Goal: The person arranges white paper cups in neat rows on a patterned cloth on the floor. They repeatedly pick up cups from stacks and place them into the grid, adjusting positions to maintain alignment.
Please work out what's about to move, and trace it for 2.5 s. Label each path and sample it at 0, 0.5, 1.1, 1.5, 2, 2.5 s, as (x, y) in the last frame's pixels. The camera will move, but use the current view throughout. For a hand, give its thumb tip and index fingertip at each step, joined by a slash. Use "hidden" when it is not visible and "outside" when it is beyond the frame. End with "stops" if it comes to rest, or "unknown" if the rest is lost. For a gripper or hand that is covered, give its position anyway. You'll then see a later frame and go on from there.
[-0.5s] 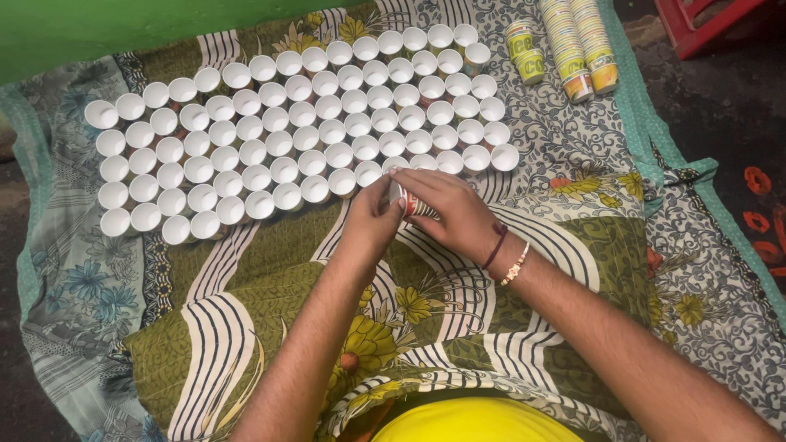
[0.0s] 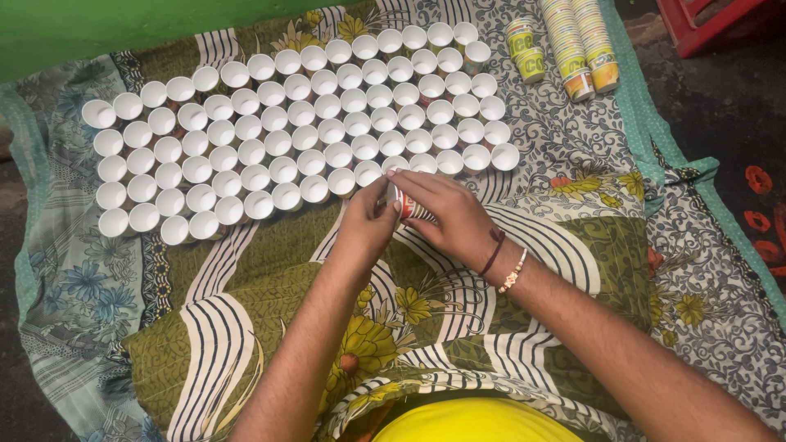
left hand: (399, 204)/(387, 178) (404, 206)/(399, 183) (407, 202)/(390, 180) (403, 205)/(397, 177) (402, 203)/(397, 170) (417, 209)/(385, 173)

